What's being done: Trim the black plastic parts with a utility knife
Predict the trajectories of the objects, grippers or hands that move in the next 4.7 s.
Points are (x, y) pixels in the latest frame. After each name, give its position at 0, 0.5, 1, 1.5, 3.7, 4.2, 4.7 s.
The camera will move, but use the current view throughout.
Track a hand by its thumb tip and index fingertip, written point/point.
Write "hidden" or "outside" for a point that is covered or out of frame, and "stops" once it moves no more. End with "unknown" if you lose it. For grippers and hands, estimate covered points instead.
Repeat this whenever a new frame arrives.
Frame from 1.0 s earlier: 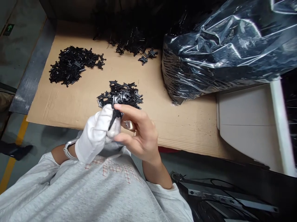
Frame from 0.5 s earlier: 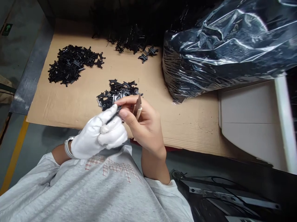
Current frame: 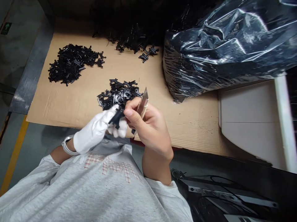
metal utility knife: (142, 109) (129, 116) (131, 108) (131, 117) (140, 108) (154, 121) (148, 123)
small black plastic part: (117, 117) (111, 112) (110, 118) (115, 111) (125, 106) (136, 113) (135, 117)
left hand: (115, 106)/(117, 123) (111, 106)/(106, 114) (112, 107)/(102, 122) (115, 110)/(109, 119) (119, 107)/(121, 109) (138, 108)/(127, 119) (144, 105)/(131, 120)
right hand: (122, 108)/(128, 117) (124, 120)/(119, 105) (129, 113)/(121, 100) (116, 113)/(114, 110) (127, 104)/(120, 99) (148, 116)/(130, 109) (137, 125)/(144, 92)

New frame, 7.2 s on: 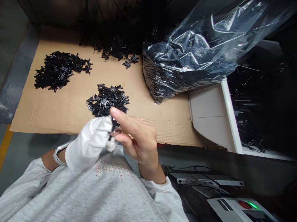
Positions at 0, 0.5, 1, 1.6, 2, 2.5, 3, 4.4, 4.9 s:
metal utility knife: (118, 132) (117, 134) (122, 133) (147, 118) (151, 115) (152, 122) (149, 118) (121, 133) (137, 125)
small black plastic part: (113, 126) (112, 130) (112, 130) (109, 120) (106, 112) (104, 116) (113, 123) (105, 129) (109, 123)
right hand: (114, 136)/(107, 105) (114, 141)/(98, 113) (117, 141)/(104, 113) (109, 118)/(110, 118) (108, 117)/(111, 120) (126, 119)/(125, 122) (119, 118)/(119, 124) (116, 138)/(111, 115) (119, 120)/(117, 109)

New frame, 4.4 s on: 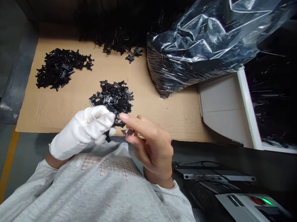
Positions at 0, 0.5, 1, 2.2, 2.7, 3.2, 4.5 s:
metal utility knife: (129, 132) (145, 123) (124, 98) (120, 105) (141, 115) (117, 118) (116, 125)
small black plastic part: (110, 128) (114, 121) (110, 104) hidden hidden hidden hidden
small black plastic part: hidden hidden hidden (83, 87) (110, 109) (113, 110) (112, 117)
left hand: (117, 113)/(103, 129) (121, 112)/(110, 123) (101, 99)/(103, 103) (79, 82)/(83, 92) (94, 94)/(108, 107) (114, 108)/(111, 120) (119, 109)/(116, 133)
right hand: (123, 137)/(117, 114) (125, 118)/(122, 107) (111, 98)/(111, 105) (112, 108)/(104, 97) (116, 108)/(112, 109) (112, 123)/(106, 97) (115, 131)/(107, 100)

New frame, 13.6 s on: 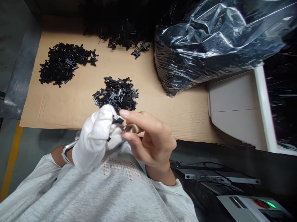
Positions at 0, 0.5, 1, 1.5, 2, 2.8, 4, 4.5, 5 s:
metal utility knife: (128, 129) (131, 125) (138, 112) (128, 93) (137, 98) (141, 102) (138, 124) (143, 126) (156, 111)
small black plastic part: (116, 122) (115, 116) (118, 108) hidden hidden hidden hidden hidden hidden
small black plastic part: hidden hidden hidden hidden hidden (118, 98) (130, 119) (129, 122) (127, 122)
right hand: (120, 134)/(118, 112) (132, 140)/(118, 107) (115, 115)/(116, 97) (119, 96)/(120, 85) (127, 97)/(130, 85) (121, 98)/(118, 100) (130, 129)/(121, 97) (139, 135)/(125, 100) (130, 113)/(130, 121)

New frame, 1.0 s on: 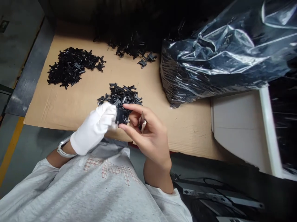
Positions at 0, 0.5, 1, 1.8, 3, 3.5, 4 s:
metal utility knife: (142, 122) (132, 100) (141, 107) (146, 113) (142, 136) (147, 138) (161, 125)
small black plastic part: hidden hidden hidden (123, 106) (134, 130) (134, 133) (131, 132)
left hand: (113, 108)/(111, 119) (79, 81)/(73, 79) (76, 76)/(74, 79) (131, 107)/(119, 110) (147, 121)/(119, 148) unknown
right hand: (119, 123)/(121, 105) (123, 103)/(125, 92) (131, 105)/(135, 93) (126, 107)/(123, 108) (134, 140)/(128, 108) (142, 147)/(132, 111) (136, 125)/(134, 131)

